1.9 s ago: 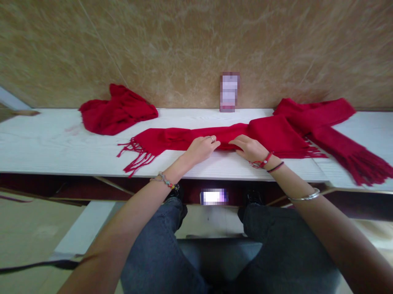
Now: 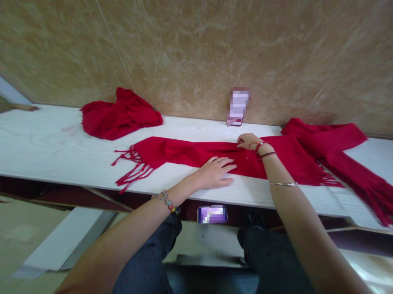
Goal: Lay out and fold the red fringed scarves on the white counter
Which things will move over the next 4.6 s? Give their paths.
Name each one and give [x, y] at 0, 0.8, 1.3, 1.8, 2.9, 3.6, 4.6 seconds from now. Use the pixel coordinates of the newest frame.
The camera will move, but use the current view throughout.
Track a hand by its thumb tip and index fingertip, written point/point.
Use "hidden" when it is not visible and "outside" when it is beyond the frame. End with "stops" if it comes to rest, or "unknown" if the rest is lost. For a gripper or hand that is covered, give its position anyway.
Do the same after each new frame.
left hand: [232, 181]/[235, 167] [233, 180]/[236, 166] [234, 180]/[236, 165] [233, 180]/[235, 166] [202, 142]/[205, 142] [199, 143]/[200, 143] [196, 132]/[197, 132]
right hand: [238, 145]/[236, 146] [235, 144]/[233, 144] [239, 130]/[236, 130] [236, 136]/[233, 136] [230, 171]/[227, 162] [233, 170]/[229, 164] [233, 169]/[228, 164]

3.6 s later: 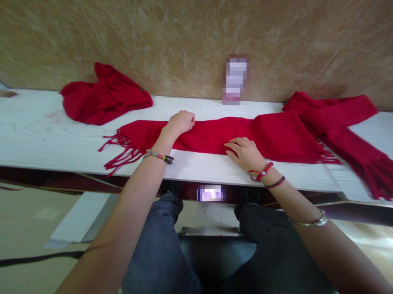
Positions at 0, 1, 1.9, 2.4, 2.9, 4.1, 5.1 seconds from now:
left hand: [192, 124]/[193, 125] [188, 113]/[190, 112] [166, 122]/[160, 121] [143, 130]/[146, 129] [144, 129]/[145, 129] [149, 135]/[151, 133] [163, 131]/[161, 120]

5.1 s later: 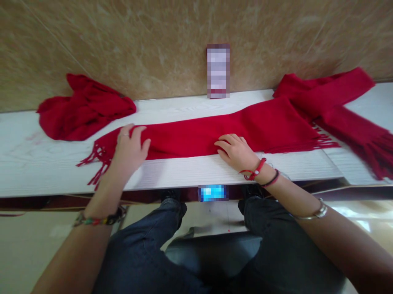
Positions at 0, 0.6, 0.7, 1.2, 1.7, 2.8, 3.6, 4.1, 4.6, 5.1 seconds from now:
left hand: [149, 138]/[145, 126] [168, 154]/[178, 146] [171, 153]/[178, 146] [180, 156]/[187, 153] [192, 153]/[199, 148] [195, 149]/[200, 146] [199, 140]/[200, 136] [193, 136]/[190, 129] [188, 135]/[190, 130] [186, 136]/[188, 132]
right hand: [219, 149]/[214, 145] [217, 151]/[212, 149] [217, 151]/[212, 149] [219, 155]/[209, 152] [220, 149]/[206, 149] [222, 144]/[220, 147] [209, 139]/[206, 130] [213, 129]/[212, 123] [204, 115]/[200, 116] [205, 121]/[205, 120]

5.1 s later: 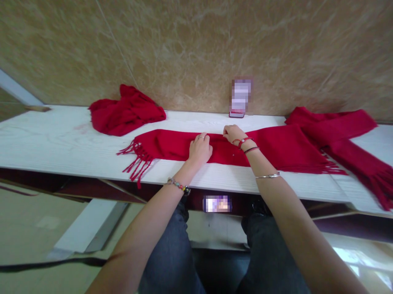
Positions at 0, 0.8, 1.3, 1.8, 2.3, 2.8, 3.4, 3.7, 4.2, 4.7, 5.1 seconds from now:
left hand: [207, 145]/[209, 142] [205, 135]/[205, 131] [192, 135]/[191, 131] [179, 134]/[178, 132] [219, 143]/[215, 133] [208, 138]/[207, 130] [203, 141]/[206, 143] [203, 141]/[205, 143] [202, 129]/[202, 130] [188, 138]/[188, 132] [183, 136]/[186, 131]
right hand: [224, 135]/[223, 135] [225, 129]/[221, 129] [221, 134]/[219, 129] [226, 132]/[227, 130] [237, 131]/[232, 131] [224, 142]/[222, 135] [221, 154]/[220, 146] stops

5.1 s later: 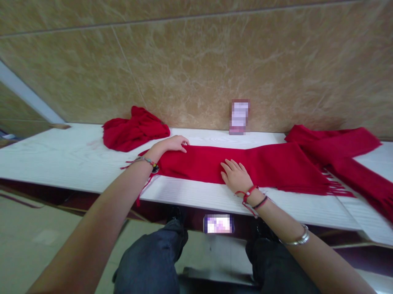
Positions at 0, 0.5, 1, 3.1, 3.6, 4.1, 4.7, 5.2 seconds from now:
left hand: [185, 152]/[189, 147] [179, 154]/[182, 149] [174, 151]/[176, 147] [154, 139]/[153, 136] [166, 156]/[169, 144] [176, 175]/[185, 169] [196, 180]/[202, 174] [200, 174]/[204, 173]
right hand: [223, 172]/[221, 164] [223, 172]/[220, 164] [223, 172]/[220, 164] [223, 173]/[218, 166] [223, 172]/[218, 167] [215, 179]/[209, 174] [228, 182]/[214, 178] [227, 177]/[222, 176]

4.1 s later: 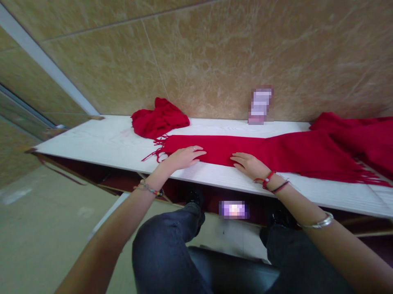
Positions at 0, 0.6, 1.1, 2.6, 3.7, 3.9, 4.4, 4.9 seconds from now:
left hand: [198, 159]/[205, 154] [217, 164]/[222, 159] [221, 158]/[224, 158] [212, 159]/[216, 161] [228, 159]/[227, 158] [231, 157]/[230, 149] [231, 159]/[226, 150] [236, 152]/[234, 143]
right hand: [234, 164]/[229, 160] [248, 167]/[234, 163] [247, 162]/[241, 162] [247, 162]/[245, 165] [248, 169]/[239, 168] [246, 160]/[240, 154] [258, 160]/[254, 151] [243, 156]/[240, 147]

